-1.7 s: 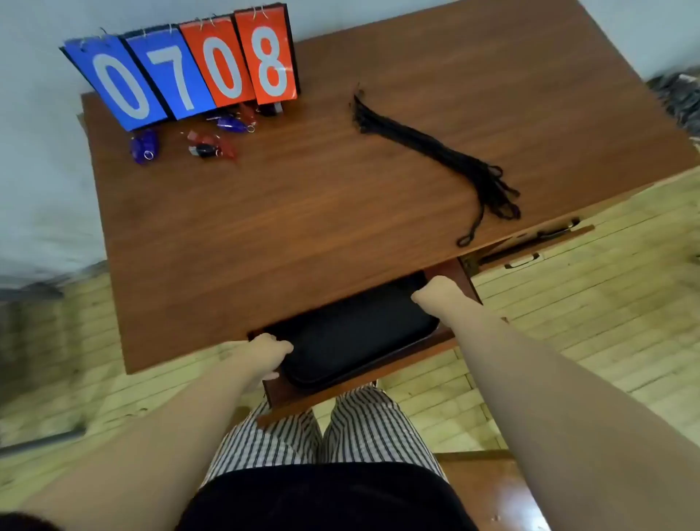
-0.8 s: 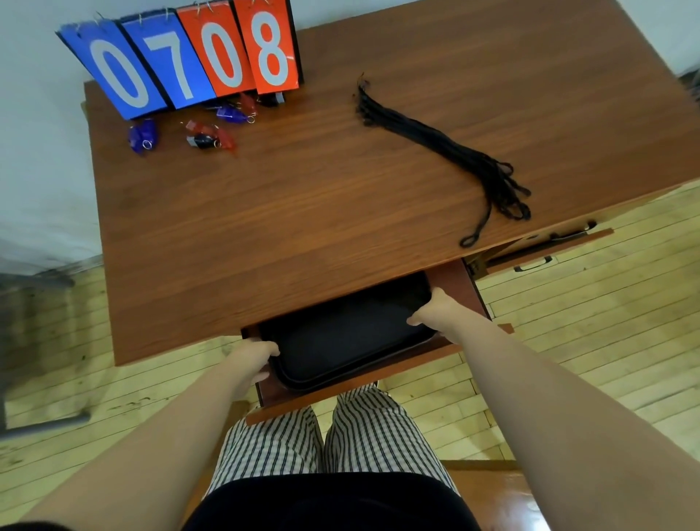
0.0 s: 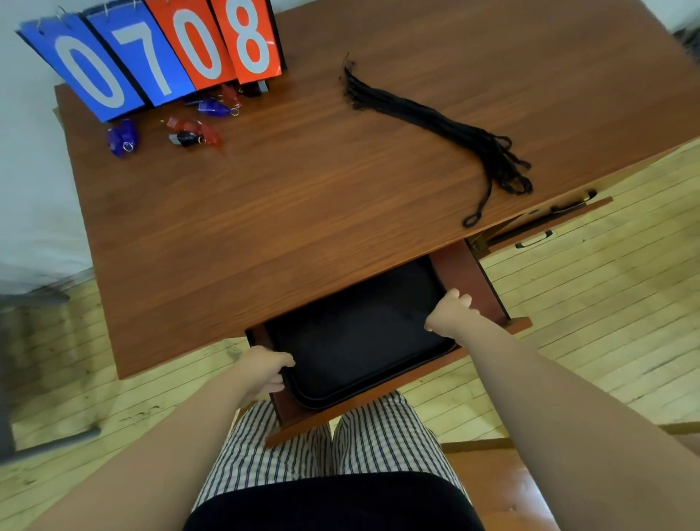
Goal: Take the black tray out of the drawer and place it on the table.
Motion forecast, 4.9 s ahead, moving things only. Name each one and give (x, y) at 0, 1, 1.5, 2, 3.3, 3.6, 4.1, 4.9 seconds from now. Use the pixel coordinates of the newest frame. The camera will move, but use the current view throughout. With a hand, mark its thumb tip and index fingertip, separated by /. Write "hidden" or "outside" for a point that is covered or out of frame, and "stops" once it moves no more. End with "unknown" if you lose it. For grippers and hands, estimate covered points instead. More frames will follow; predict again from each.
black plastic tray: (360, 331) (361, 336) (366, 352) (363, 367) (287, 246) (286, 228) (277, 213) (271, 210)
wooden desk drawer: (381, 343) (384, 349) (351, 348) stops
left hand: (294, 361)/(276, 355) (270, 348)/(265, 338) (259, 356)/(263, 360) (232, 370)/(236, 382) (192, 262)/(178, 253) (195, 253)/(178, 234) (179, 236)/(169, 225) (173, 233)/(164, 218)
right hand: (433, 324)/(456, 294) (426, 307)/(445, 276) (452, 302)/(451, 290) (467, 305)/(463, 291) (371, 224)/(383, 195) (353, 203)/(368, 173) (369, 190)/(360, 165) (365, 208)/(359, 189)

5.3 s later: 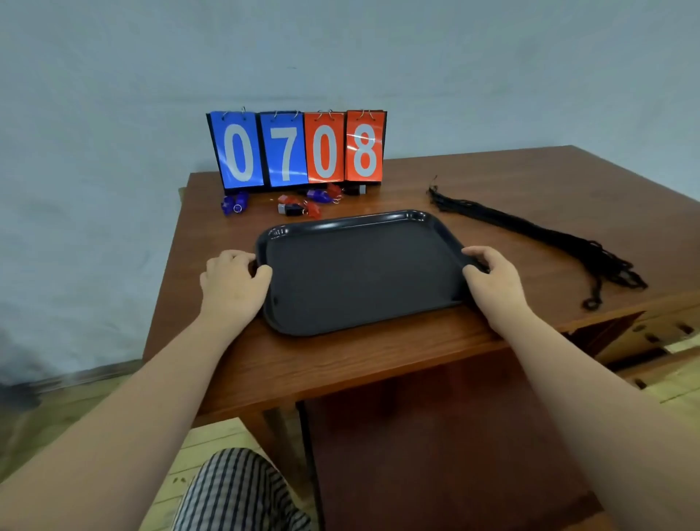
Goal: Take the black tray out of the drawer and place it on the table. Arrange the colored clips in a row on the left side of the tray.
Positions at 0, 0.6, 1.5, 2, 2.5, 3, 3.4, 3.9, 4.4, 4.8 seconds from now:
black whistle clip with gray tip: (291, 209) (291, 209) (286, 206) (274, 196) (276, 235) (273, 234) (269, 229) (267, 226) stops
left hand: (262, 264)/(255, 258) (257, 258)/(255, 246) (258, 227)/(263, 219) (259, 229)/(267, 219) (268, 239)/(276, 222) (278, 240)/(275, 232) (270, 237)/(270, 227) (268, 234)/(268, 225) (258, 219)/(258, 213) (256, 216)/(257, 213)
right hand: (470, 266)/(462, 248) (460, 261)/(456, 245) (280, 206)/(283, 191) (266, 196)/(271, 193) (282, 219)/(277, 224) (279, 221)/(282, 227) (274, 231)/(272, 223) (282, 235)/(278, 221) (307, 204)/(307, 194) (305, 209)/(304, 199)

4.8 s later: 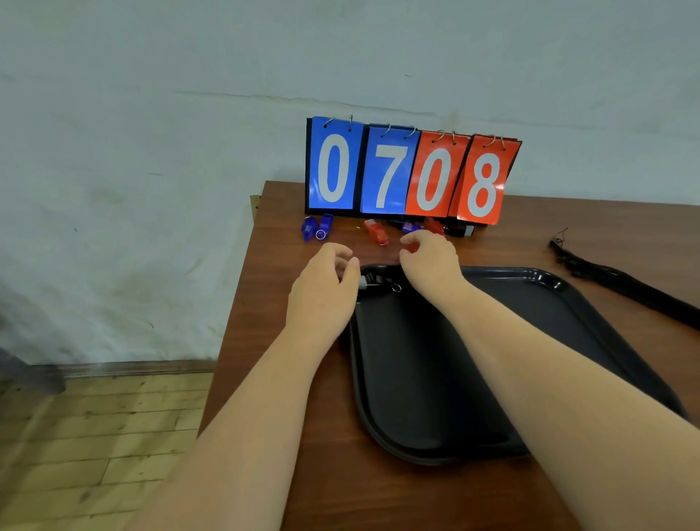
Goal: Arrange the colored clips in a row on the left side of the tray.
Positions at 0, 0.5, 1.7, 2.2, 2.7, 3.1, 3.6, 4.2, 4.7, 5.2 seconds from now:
red whistle clip: (409, 247) (410, 262) (374, 296) stops
left hand: (354, 256)/(353, 250) (366, 254)/(368, 231) (347, 272)/(352, 265) (344, 275)/(355, 266) (344, 275)/(355, 266) (344, 275)/(353, 266) (345, 275)/(352, 265) (346, 274)/(353, 265) (347, 275)/(353, 262) (339, 273)/(352, 263)
right hand: (405, 250)/(403, 237) (400, 264)/(416, 239) (376, 302)/(377, 279) (378, 299)/(381, 276) (377, 298)/(380, 279) (375, 298)/(379, 274) (371, 299)/(379, 269) (373, 298)/(379, 273) (370, 297)/(378, 276) (388, 279)/(388, 269)

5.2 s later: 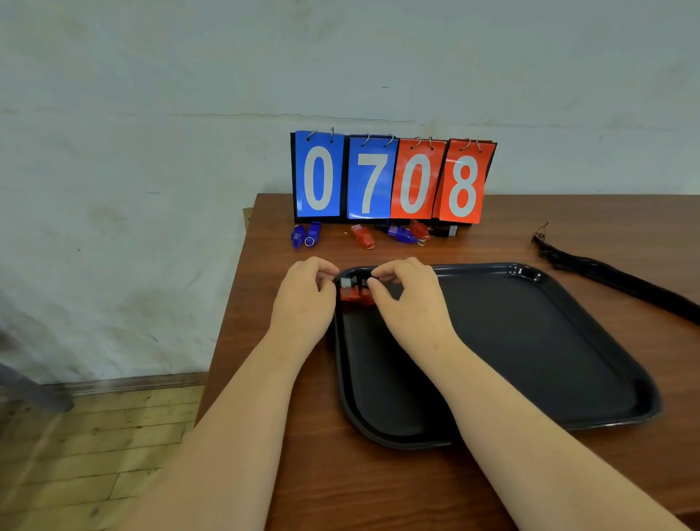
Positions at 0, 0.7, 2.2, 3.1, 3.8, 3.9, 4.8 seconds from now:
red whistle clip: (362, 235) (357, 230) (358, 310) stops
left hand: (325, 277)/(337, 267) (318, 272)/(331, 260) (332, 303)/(331, 293) (341, 307)/(343, 301) (340, 307)/(342, 301) (340, 307)/(342, 301) (340, 306)/(335, 295)
right hand: (371, 280)/(371, 270) (362, 248)/(351, 236) (361, 319)/(363, 299) (370, 307)/(364, 293) (371, 305)/(363, 293) (371, 304)/(363, 293) (377, 298)/(371, 286)

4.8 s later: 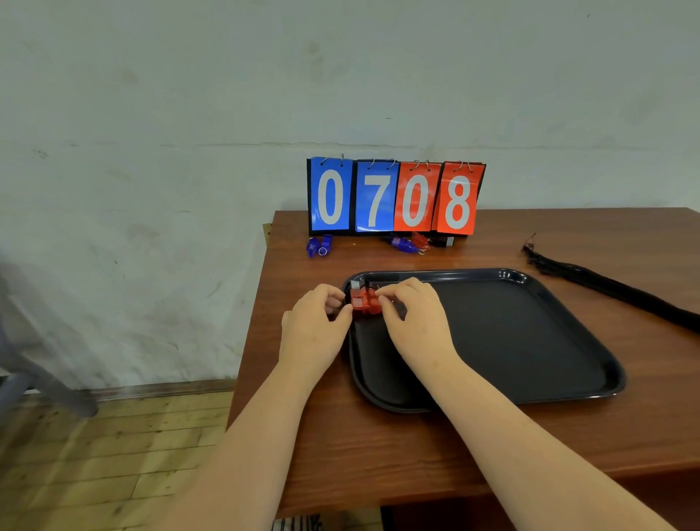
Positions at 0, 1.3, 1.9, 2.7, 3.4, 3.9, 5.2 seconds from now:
blue whistle clip: (313, 247) (300, 269) (374, 286) (378, 302) (369, 320) stops
left hand: (351, 302)/(346, 293) (341, 298)/(335, 297) (336, 300)/(336, 295) stops
right hand: (382, 295)/(377, 286) (298, 272)/(293, 262) (376, 268)/(372, 270) (382, 303)/(383, 293) (375, 324)/(376, 306) (375, 321)/(373, 303) (373, 318)/(373, 300)

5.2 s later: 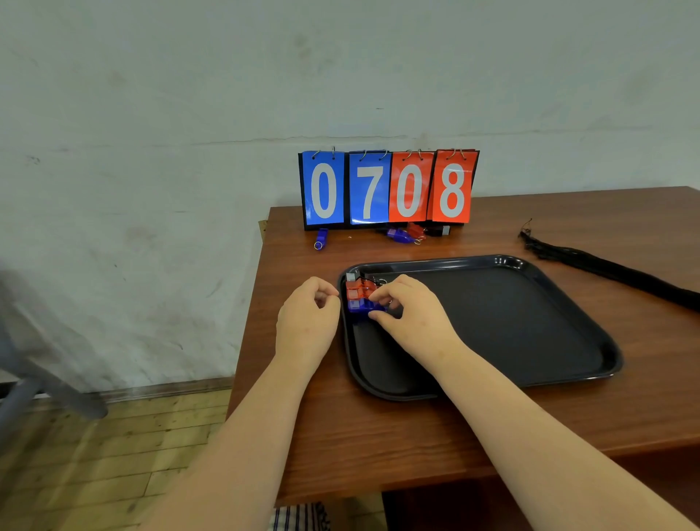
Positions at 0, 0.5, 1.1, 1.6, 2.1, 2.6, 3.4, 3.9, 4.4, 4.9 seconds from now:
blue whistle clip: (399, 235) (399, 235) (399, 235) (397, 233) (387, 242) (382, 283) (364, 320) stops
right hand: (369, 309)/(368, 292) (370, 309)/(369, 292) (403, 268)/(404, 264) (398, 240)/(401, 218) (389, 250)/(393, 233) (391, 286)/(387, 273) (374, 325)/(369, 309) stops

